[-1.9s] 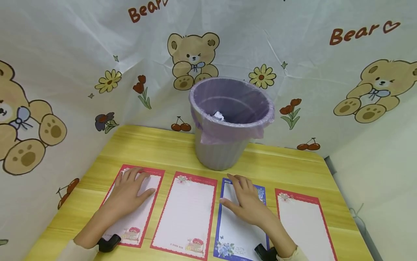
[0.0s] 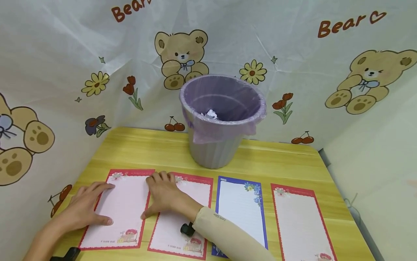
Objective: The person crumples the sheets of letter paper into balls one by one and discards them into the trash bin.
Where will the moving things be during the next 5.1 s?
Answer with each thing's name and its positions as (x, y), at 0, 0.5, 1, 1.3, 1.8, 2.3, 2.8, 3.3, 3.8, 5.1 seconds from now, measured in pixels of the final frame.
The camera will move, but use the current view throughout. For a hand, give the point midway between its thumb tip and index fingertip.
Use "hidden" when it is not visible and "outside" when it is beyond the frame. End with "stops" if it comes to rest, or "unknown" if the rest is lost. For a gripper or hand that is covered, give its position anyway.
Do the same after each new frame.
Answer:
red-bordered letter paper: (121, 207) (115, 207) (116, 207) (117, 203) (156, 188) (189, 180) (205, 181) (209, 185) (211, 181) (203, 190)
left hand: (115, 205) (115, 209) (117, 205) (120, 195) (152, 182) (177, 172) (190, 175) (192, 169) (193, 169) (205, 171)
right hand: (145, 201) (143, 205) (148, 200) (158, 194) (197, 182) (228, 175) (248, 171) (251, 177) (252, 172) (228, 178)

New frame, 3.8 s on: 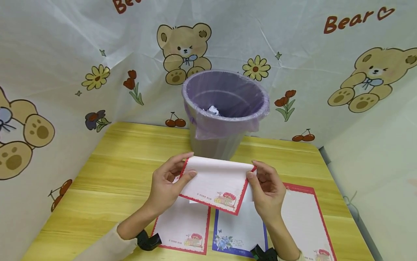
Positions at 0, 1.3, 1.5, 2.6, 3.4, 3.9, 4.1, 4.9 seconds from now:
red-bordered letter paper: (217, 178) (211, 186) (211, 189) (210, 189) (210, 183) (210, 185) (210, 185) (219, 183)
left hand: (196, 165) (207, 168) (214, 173) (213, 175) (210, 180) (212, 181) (212, 181) (217, 190)
right hand: (255, 170) (231, 175) (227, 170) (224, 176) (218, 181) (220, 184) (220, 184) (228, 179)

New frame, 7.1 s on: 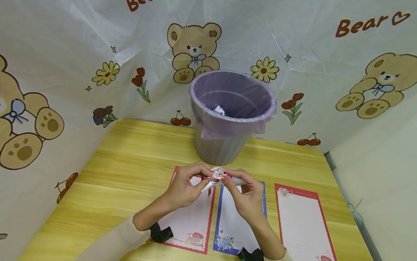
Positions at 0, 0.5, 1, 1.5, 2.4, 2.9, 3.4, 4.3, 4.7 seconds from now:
left hand: (217, 181) (219, 181) (223, 175) (222, 176) (215, 180) (214, 177) (215, 178) (218, 181) (216, 183)
right hand: (227, 177) (230, 180) (234, 179) (234, 181) (233, 177) (231, 177) (229, 180) (235, 180) (233, 181)

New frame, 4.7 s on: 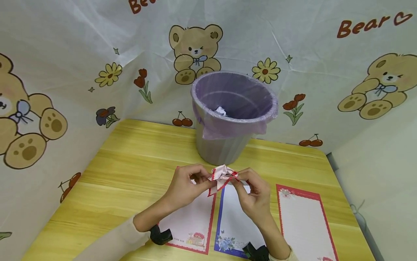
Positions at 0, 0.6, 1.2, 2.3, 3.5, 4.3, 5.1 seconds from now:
red-bordered letter paper: (222, 175) (229, 176) (225, 181) (221, 179) (223, 180) (220, 184) (219, 179)
left hand: (217, 183) (217, 180) (222, 183) (215, 179) (222, 188) (222, 190) (217, 185)
right hand: (234, 181) (244, 178) (236, 184) (230, 187) (232, 180) (227, 184) (222, 183)

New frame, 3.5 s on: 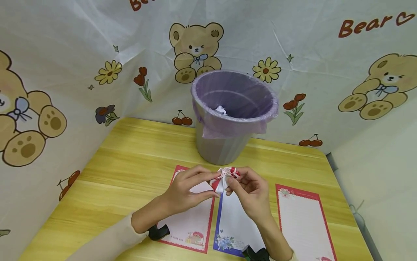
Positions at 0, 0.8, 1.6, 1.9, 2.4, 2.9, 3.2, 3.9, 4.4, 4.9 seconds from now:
left hand: (222, 188) (222, 190) (216, 184) (216, 186) (216, 187) (214, 183) (215, 182) (212, 181) (210, 183) (210, 184)
right hand: (232, 180) (227, 184) (222, 183) (222, 183) (223, 183) (222, 183) (224, 183) (232, 173) (265, 141) (277, 112)

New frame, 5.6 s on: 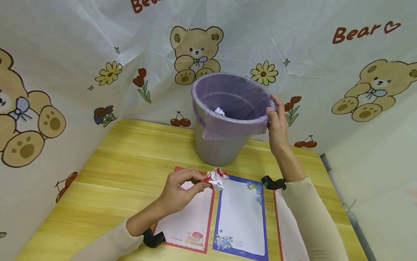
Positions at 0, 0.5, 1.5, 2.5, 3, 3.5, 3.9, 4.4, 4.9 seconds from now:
red-bordered letter paper: (216, 178) (216, 176) (214, 148) (218, 131) (220, 117) (226, 104) (227, 95) (227, 90) (233, 87)
left hand: (210, 186) (210, 183) (207, 155) (210, 136) (211, 123) (218, 108) (219, 98) (223, 91) (230, 87)

